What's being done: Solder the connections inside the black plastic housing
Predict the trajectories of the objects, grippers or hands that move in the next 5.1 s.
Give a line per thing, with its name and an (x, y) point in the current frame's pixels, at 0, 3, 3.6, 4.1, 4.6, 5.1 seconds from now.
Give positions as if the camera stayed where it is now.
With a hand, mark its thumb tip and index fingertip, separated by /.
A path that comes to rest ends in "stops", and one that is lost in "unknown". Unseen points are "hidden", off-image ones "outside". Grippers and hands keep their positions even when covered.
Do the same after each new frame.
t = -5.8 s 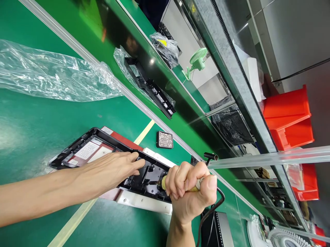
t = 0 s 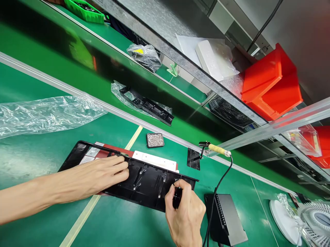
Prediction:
yellow-handled soldering iron: (216, 149) (173, 167) (143, 167) (140, 166) (139, 169) (141, 170)
long black plastic housing: (131, 178) hidden (114, 170) stops
right hand: (175, 186)/(175, 187) (221, 163)/(195, 169) (167, 151)/(157, 167) (157, 152)/(149, 166) (160, 150)/(152, 169) (162, 149)/(155, 170)

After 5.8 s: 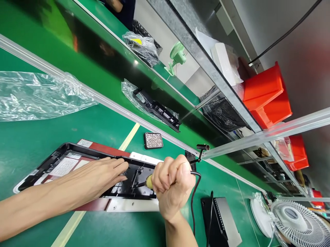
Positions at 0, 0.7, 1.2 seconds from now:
left hand: (124, 175)/(113, 179) (124, 175)/(113, 179) (130, 167)/(125, 175)

